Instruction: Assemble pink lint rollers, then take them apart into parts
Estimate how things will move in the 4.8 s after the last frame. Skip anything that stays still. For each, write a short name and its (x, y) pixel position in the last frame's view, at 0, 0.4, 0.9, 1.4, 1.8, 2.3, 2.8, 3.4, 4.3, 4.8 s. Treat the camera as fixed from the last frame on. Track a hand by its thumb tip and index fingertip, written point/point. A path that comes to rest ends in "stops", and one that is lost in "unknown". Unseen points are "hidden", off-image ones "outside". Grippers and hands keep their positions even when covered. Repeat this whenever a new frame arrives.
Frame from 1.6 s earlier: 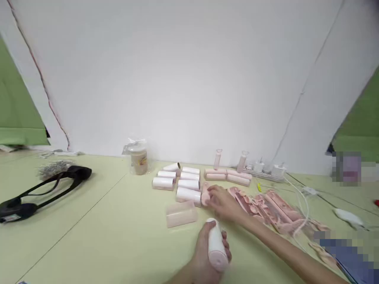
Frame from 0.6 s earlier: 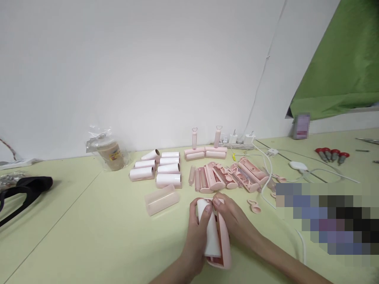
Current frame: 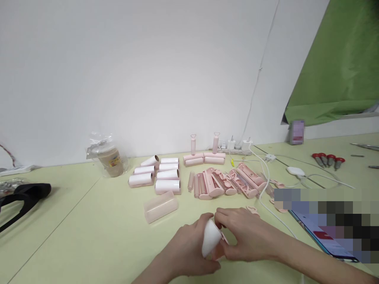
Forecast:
white lint roll: (210, 239) (212, 257) (200, 247) (185, 242) (192, 234) (183, 240) (182, 241) (188, 232) (205, 233) (206, 240)
pink roller frame: (220, 246) (226, 263) (214, 249) (198, 239) (199, 225) (194, 236) (193, 237) (196, 223) (204, 221) (205, 229)
translucent pink handle tube: (191, 181) (191, 181) (191, 181) (193, 180) (194, 178) (211, 214) (212, 220) (216, 210) (212, 208) (207, 214)
clear pink roller cover: (161, 207) (161, 207) (161, 207) (161, 207) (161, 207) (161, 207) (161, 207) (161, 207) (205, 241) (208, 246)
left hand: (216, 264)/(216, 223) (212, 275)/(217, 253) (210, 266)/(209, 225) (200, 238)/(194, 215) (184, 216)/(188, 210) (184, 217)/(188, 224) (187, 219)/(185, 222) (185, 229)/(178, 203) (197, 246)/(191, 219) (194, 246)/(187, 210)
right hand: (225, 242)/(221, 235) (231, 271)/(226, 266) (220, 229)/(214, 223) (182, 172)/(182, 168) (194, 172)/(197, 169) (213, 210)/(214, 199) (211, 211)/(223, 213) (216, 200)/(219, 202) (207, 211)/(206, 206) (240, 204)/(238, 203)

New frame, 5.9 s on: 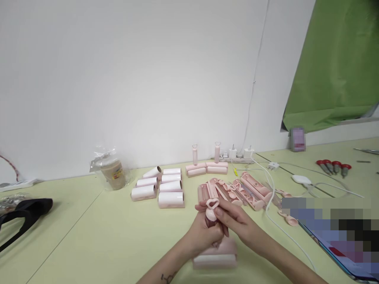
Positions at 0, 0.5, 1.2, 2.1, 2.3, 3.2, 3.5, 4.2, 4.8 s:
white lint roll: (215, 260) (214, 259) (216, 258) (220, 262) (222, 264) (223, 265) (212, 228) (196, 176) (198, 175)
pink roller frame: (218, 249) (219, 249) (220, 249) (225, 253) (226, 254) (228, 256) (229, 252) (196, 169) (197, 171)
translucent pink handle tube: (211, 223) (210, 222) hidden (215, 227) (215, 228) hidden hidden (196, 156) (196, 159)
clear pink roller cover: (215, 266) (214, 266) (217, 268) (221, 274) (222, 274) hidden hidden (196, 181) (198, 179)
pink heart-shaped handle cap: (211, 209) (212, 209) (209, 206) (217, 211) (215, 210) (216, 213) (215, 216) (199, 140) (195, 149)
left hand: (223, 229)/(223, 231) (221, 231)/(220, 227) (202, 204)/(211, 228) (195, 201)/(215, 231) (195, 201)/(218, 228) (209, 213)/(210, 242) (207, 221)/(215, 240) (159, 202)/(157, 196) (172, 211)/(162, 199)
right hand: (215, 209)/(201, 206) (209, 210)/(201, 214) (206, 208)/(201, 217) (207, 205)/(197, 203) (205, 205)/(196, 205) (201, 219)/(193, 232) (205, 226)/(202, 220) (194, 145)/(194, 148) (193, 161)/(194, 153)

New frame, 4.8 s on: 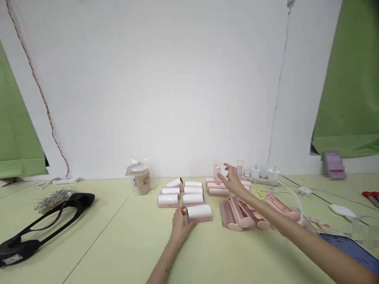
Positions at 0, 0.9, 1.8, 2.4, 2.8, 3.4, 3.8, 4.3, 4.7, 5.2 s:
white lint roll: (199, 211) (236, 240) (247, 241) (226, 249) (235, 273) (215, 238) (221, 248) stops
clear pink roller cover: (200, 219) (220, 234) (207, 221) (206, 217) stops
round pink end cap: hidden hidden (236, 241) (238, 230) (240, 226) (232, 255) (228, 265) (232, 266) (230, 268) (230, 275)
left hand: (195, 222)/(186, 208) (220, 202)/(213, 210) (197, 219)/(194, 207) (229, 232)/(218, 209) (247, 255)/(233, 227) (212, 216)/(214, 216) (212, 221)/(222, 228) (214, 224)/(220, 228) (214, 226)/(221, 233) (216, 223)/(221, 226)
right hand: (217, 176)/(217, 168) (235, 219)/(219, 221) (241, 217)/(234, 228) (236, 220)/(233, 214) (238, 218)/(234, 215) (234, 244)/(231, 241) (232, 267)/(225, 257) (238, 273)/(227, 269) (228, 273)/(226, 268) (224, 273)/(223, 261)

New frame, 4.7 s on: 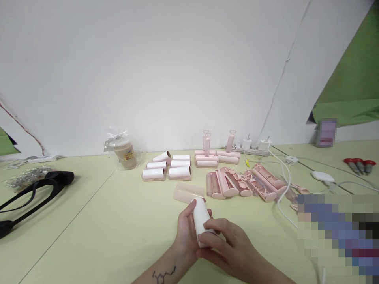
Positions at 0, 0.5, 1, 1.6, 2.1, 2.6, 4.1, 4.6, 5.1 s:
white lint roll: (203, 220) (203, 220) (198, 216) (207, 192) (217, 199) (209, 213) (218, 238) (212, 215) (237, 215)
clear pink roller cover: (187, 192) (187, 192) (187, 192) (187, 192) (187, 192) (187, 192) (187, 192) (187, 192) (212, 223)
round pink end cap: (207, 241) (206, 246) (200, 239) (214, 209) (224, 220) hidden hidden hidden hidden
pink roller frame: (226, 184) (226, 184) (227, 186) (227, 190) (235, 201) (224, 217) (232, 243) (223, 210) (233, 198)
left hand: (196, 199)/(203, 205) (198, 197)/(203, 199) (188, 191)/(204, 199) (196, 170)/(206, 171) (205, 175)/(213, 175) (227, 202)/(209, 184) (230, 268)/(227, 222) (209, 232)/(194, 184) (198, 236)/(196, 213)
right hand: (204, 245)/(203, 241) (200, 246)/(201, 235) (215, 177)/(216, 174) (218, 178)/(214, 162) (227, 181)/(219, 169) (219, 201)/(215, 184) (243, 253)/(239, 238) (227, 204)/(220, 198) (234, 193)/(224, 186)

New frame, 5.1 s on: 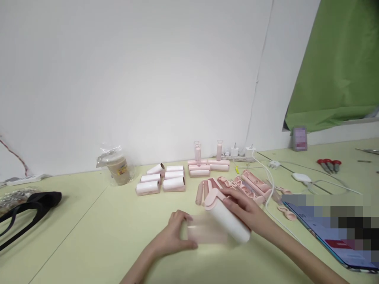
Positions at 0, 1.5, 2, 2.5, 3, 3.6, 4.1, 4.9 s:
white lint roll: (229, 221) (218, 244) (217, 247) (216, 244) (218, 247) stops
clear pink roller cover: (207, 231) (217, 252) (217, 253) (216, 250) (219, 254) stops
pink roller frame: (224, 204) (217, 234) (215, 235) (214, 232) (222, 237) (221, 237) (222, 235) (218, 237)
translucent pink handle tube: (200, 193) (221, 216) (219, 217) (214, 215) (213, 211) (215, 214) stops
pink heart-shaped handle cap: hidden hidden hidden hidden (283, 197) (216, 199) stops
left hand: (195, 247)/(192, 224) (207, 263)/(199, 235) (207, 261)/(198, 234) (200, 264)/(195, 219) (230, 216)/(232, 215) (229, 218)/(221, 223) (225, 218)/(219, 218) (225, 220)/(222, 213)
right hand: (223, 199)/(215, 193) (219, 218)/(216, 213) (218, 223)/(222, 218) (259, 187)/(260, 195) (283, 199)/(282, 201) (215, 203)/(207, 200) (212, 204)/(207, 205) (209, 214)/(202, 205)

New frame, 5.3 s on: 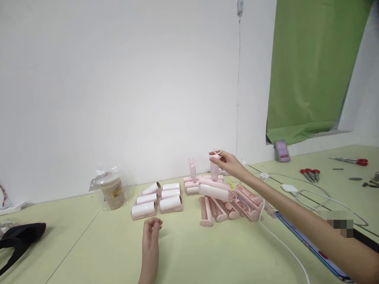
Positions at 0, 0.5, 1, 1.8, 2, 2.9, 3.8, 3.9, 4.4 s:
white lint roll: (214, 192) (216, 184) stops
clear pink roller cover: (214, 197) (216, 188) stops
white lint roll: (171, 203) (171, 203) (171, 203) (181, 220) (211, 235) (230, 231) (212, 275) (216, 281) (213, 273)
clear pink roller cover: (172, 209) (172, 209) (172, 209) (184, 234) (206, 232) (183, 231) (187, 227) stops
round pink end cap: hidden hidden hidden hidden hidden (220, 239) (222, 236) (223, 234) (224, 250)
left hand: (157, 219)/(160, 221) (165, 226)/(165, 232) (177, 240)/(179, 242) (171, 219)/(158, 212) (209, 209)/(203, 206) (180, 236)/(172, 224) (211, 249)/(205, 235) (217, 254)/(211, 242) (214, 244)/(209, 232)
right hand: (210, 159)/(209, 157) (213, 158)/(212, 156) (210, 163)/(211, 157) (180, 218)/(180, 201) (210, 216)/(195, 224) (225, 212)/(214, 218) (218, 226)/(216, 223) (216, 229)/(215, 227) (215, 239)/(205, 234)

